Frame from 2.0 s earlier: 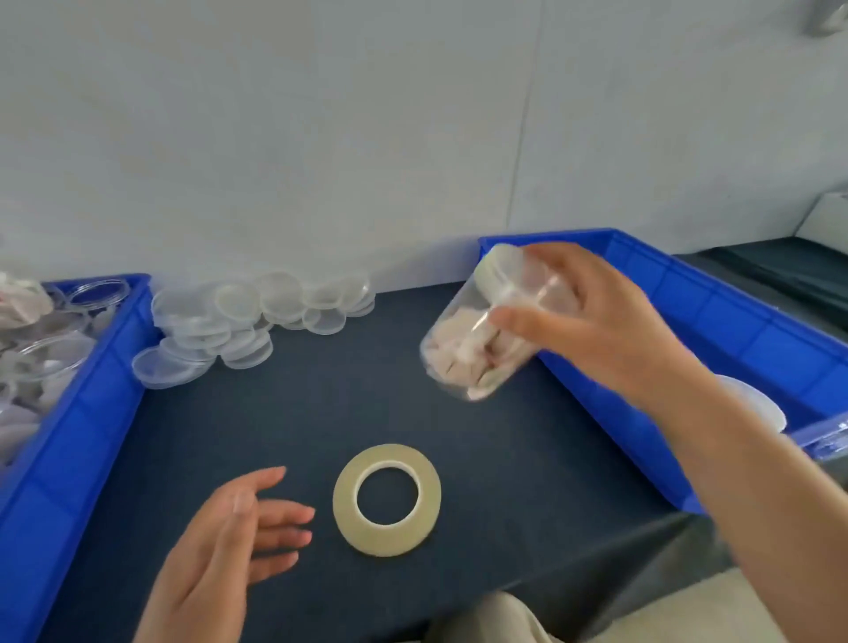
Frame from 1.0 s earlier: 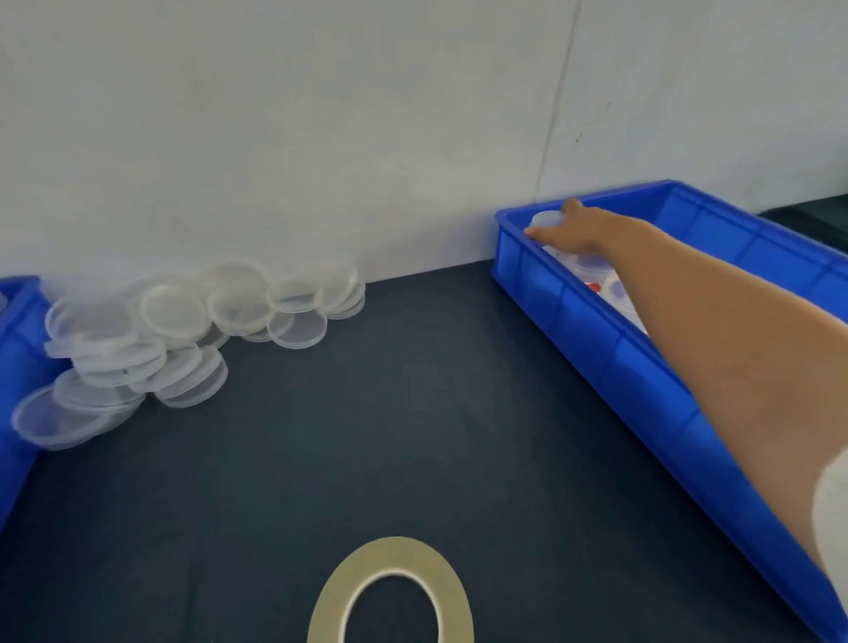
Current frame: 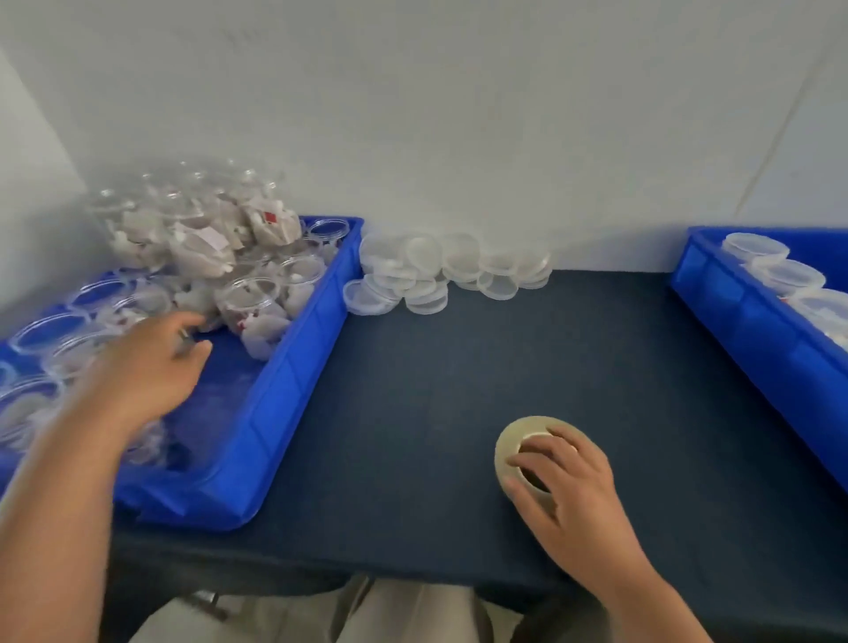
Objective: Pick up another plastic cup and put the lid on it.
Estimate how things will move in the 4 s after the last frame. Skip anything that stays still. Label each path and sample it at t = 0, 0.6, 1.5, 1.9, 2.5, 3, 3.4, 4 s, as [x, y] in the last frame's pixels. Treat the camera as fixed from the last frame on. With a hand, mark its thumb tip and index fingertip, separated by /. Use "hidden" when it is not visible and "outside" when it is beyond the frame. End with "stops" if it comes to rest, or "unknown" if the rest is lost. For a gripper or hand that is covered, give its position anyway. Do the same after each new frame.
clear plastic cup with sachets: [250, 305] [252, 310] [410, 402] [408, 382] [420, 409] [442, 445] [453, 524] [463, 543]
round translucent plastic lid: [498, 285] [498, 285] [494, 279] [456, 351] [414, 375] [426, 402] [452, 475] [463, 501]
left hand: [209, 346]/[206, 325] [259, 301]/[236, 304] [438, 424]/[410, 382] [461, 421]/[383, 307] [458, 400]/[426, 334] [489, 448]/[462, 374] [464, 558]/[499, 429] [535, 607]/[480, 429]
right hand: [511, 478]/[511, 470] [515, 475]/[524, 463] [487, 301]/[489, 305] [473, 346]/[491, 311] [378, 444]/[408, 387] [402, 478]/[440, 409] [467, 568]/[438, 505] [449, 576]/[455, 509]

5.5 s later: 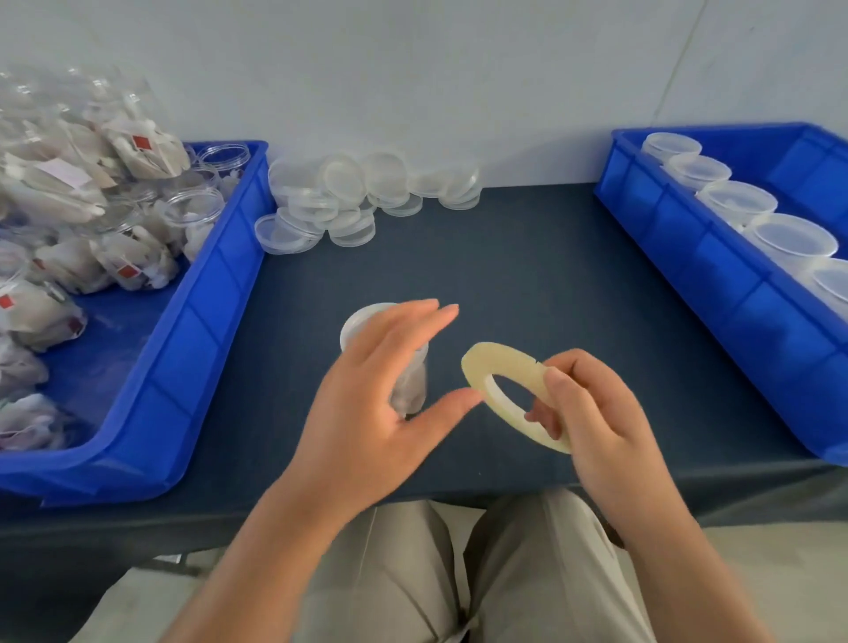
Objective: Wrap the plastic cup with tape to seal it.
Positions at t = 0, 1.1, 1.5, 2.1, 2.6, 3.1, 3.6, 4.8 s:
roll of yellowish clear tape: [522, 396] [498, 498] [495, 502] [494, 505] [489, 507] [481, 500] [479, 507] [486, 509]
left hand: [473, 388]/[448, 309] [483, 465]/[470, 445] [473, 456]/[466, 441] [472, 468]/[468, 439] [474, 468]/[467, 449] [468, 460]/[454, 443] [465, 463]/[448, 450] [467, 478]/[462, 462]
right hand: [554, 376]/[531, 397] [512, 415]/[519, 490] [507, 413]/[511, 491] [508, 422]/[513, 500] [505, 430]/[510, 503] [507, 428]/[506, 498] [504, 434]/[504, 504] [495, 461]/[506, 509]

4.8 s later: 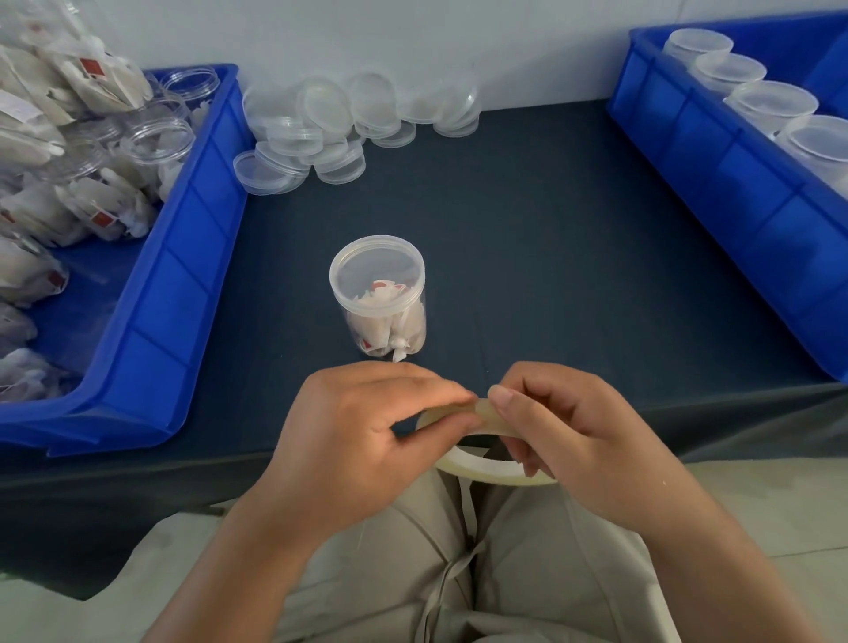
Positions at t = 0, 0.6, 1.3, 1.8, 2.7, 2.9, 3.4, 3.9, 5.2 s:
roll of yellowish clear tape: [490, 441] [482, 448] [480, 438] [480, 444] [476, 448] [473, 449] [476, 442] [478, 444] [489, 420]
left hand: [469, 409]/[464, 394] [453, 410]/[464, 400] [462, 401]/[464, 389] [459, 399]/[464, 391] [457, 406]/[464, 395] [450, 404]/[462, 396] [447, 400]/[460, 393] [455, 403]/[462, 396] [462, 391]/[460, 364]
right hand: [498, 391]/[511, 439] [488, 393]/[511, 449] [488, 382]/[513, 434] [484, 377]/[508, 435] [483, 382]/[503, 440] [484, 381]/[505, 439] [483, 374]/[505, 432] [481, 380]/[506, 434] [491, 350]/[510, 411]

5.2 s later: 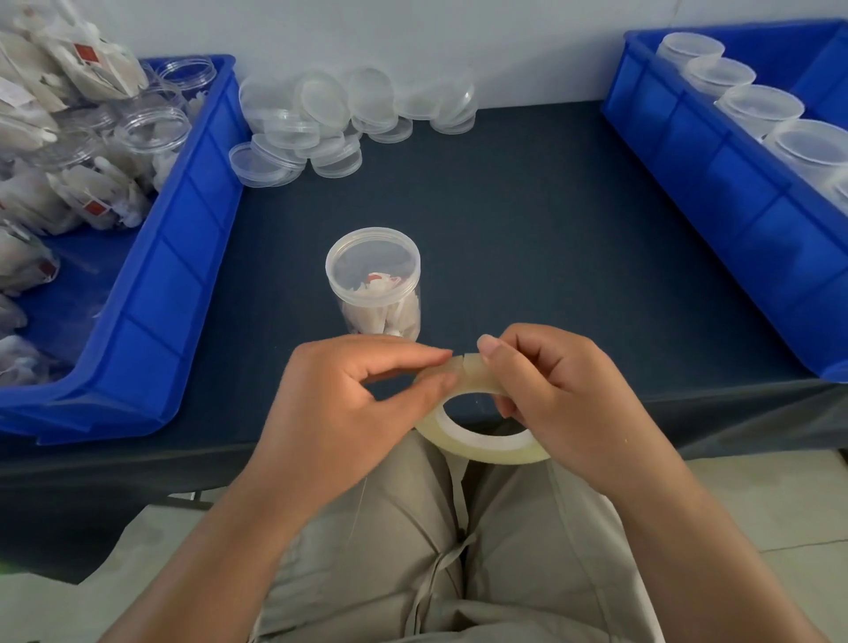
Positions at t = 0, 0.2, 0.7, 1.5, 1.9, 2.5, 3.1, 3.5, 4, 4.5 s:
roll of yellowish clear tape: [482, 408] [486, 405] [486, 406] [481, 407] [477, 432] [475, 447] [478, 447] [481, 448] [482, 441] [478, 434]
left hand: [455, 380]/[454, 353] [444, 375]/[451, 366] [425, 396]/[401, 420] [458, 397]/[439, 397] [466, 402]/[457, 400] [442, 404]/[455, 397] [446, 406]/[457, 402] [446, 407]/[460, 403] [452, 400]/[459, 398] [443, 388]/[460, 389]
right hand: [485, 339]/[502, 400] [481, 348]/[508, 399] [462, 372]/[504, 412] [464, 366]/[499, 408] [476, 372]/[495, 422] [468, 376]/[503, 438] [468, 381]/[501, 439] [474, 375]/[504, 434] [477, 372]/[503, 430] [471, 362]/[497, 421]

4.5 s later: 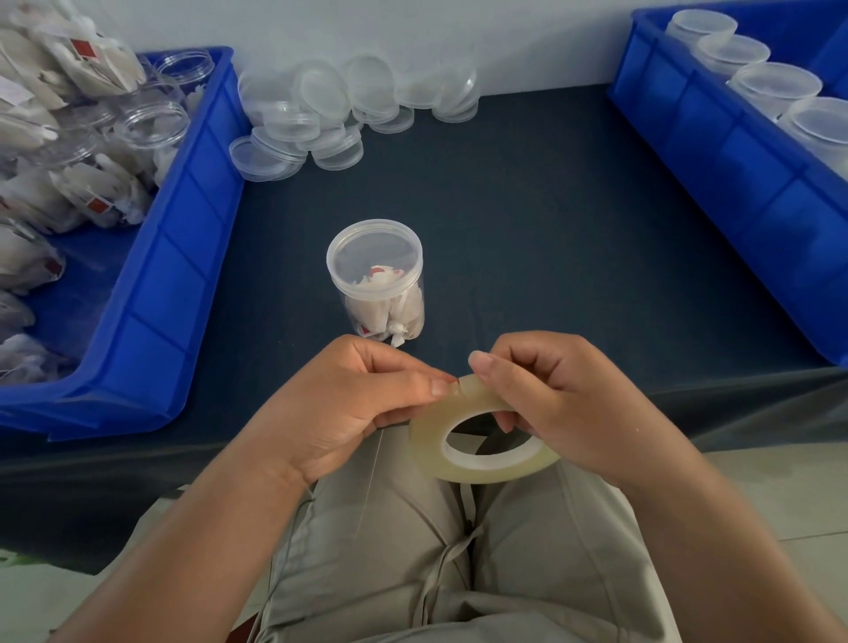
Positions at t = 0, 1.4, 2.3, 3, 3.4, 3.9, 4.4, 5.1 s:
roll of yellowish clear tape: [482, 428] [481, 402] [470, 410] [463, 412] [467, 414] [474, 412] [459, 414] [463, 422]
left hand: [446, 382]/[464, 382] [443, 374]/[406, 409] [440, 382]/[408, 395] [431, 388]/[397, 404] [430, 380]/[397, 393] [433, 381]/[409, 402] [425, 372]/[381, 401] [452, 403]/[447, 373]
right hand: [474, 355]/[502, 415] [458, 369]/[508, 405] [437, 385]/[484, 410] [432, 387]/[482, 414] [440, 381]/[484, 414] [448, 360]/[481, 404] [430, 382]/[479, 414] [455, 370]/[482, 417]

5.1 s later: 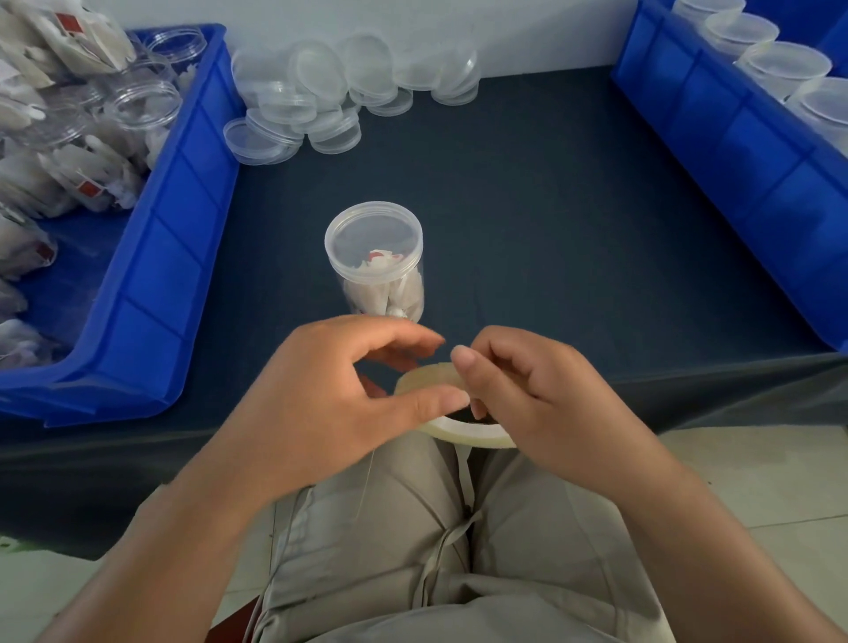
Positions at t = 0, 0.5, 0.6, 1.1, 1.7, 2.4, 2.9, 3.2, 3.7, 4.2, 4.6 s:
roll of yellowish clear tape: [465, 406] [461, 408] [462, 411] [469, 411] [470, 389] [462, 393] [456, 398] [451, 429] [437, 440] [463, 367] [448, 315]
left hand: [454, 386]/[448, 357] [430, 369]/[450, 356] [434, 367]/[455, 356] [415, 364]/[441, 355] [431, 348]/[418, 355] [429, 344]/[431, 341] [385, 332]/[392, 352] [401, 340]/[423, 325] [418, 314]/[423, 322] [407, 315]/[421, 316] [364, 296]/[371, 286]
right hand: [457, 353]/[484, 401] [459, 347]/[478, 403] [461, 346]/[479, 402] [466, 344]/[485, 406] [458, 339]/[479, 386] [455, 338]/[468, 386] [459, 349]/[466, 393] [483, 327]/[484, 407] [469, 331]/[444, 356] [439, 380]/[416, 321] [446, 318]/[430, 329]

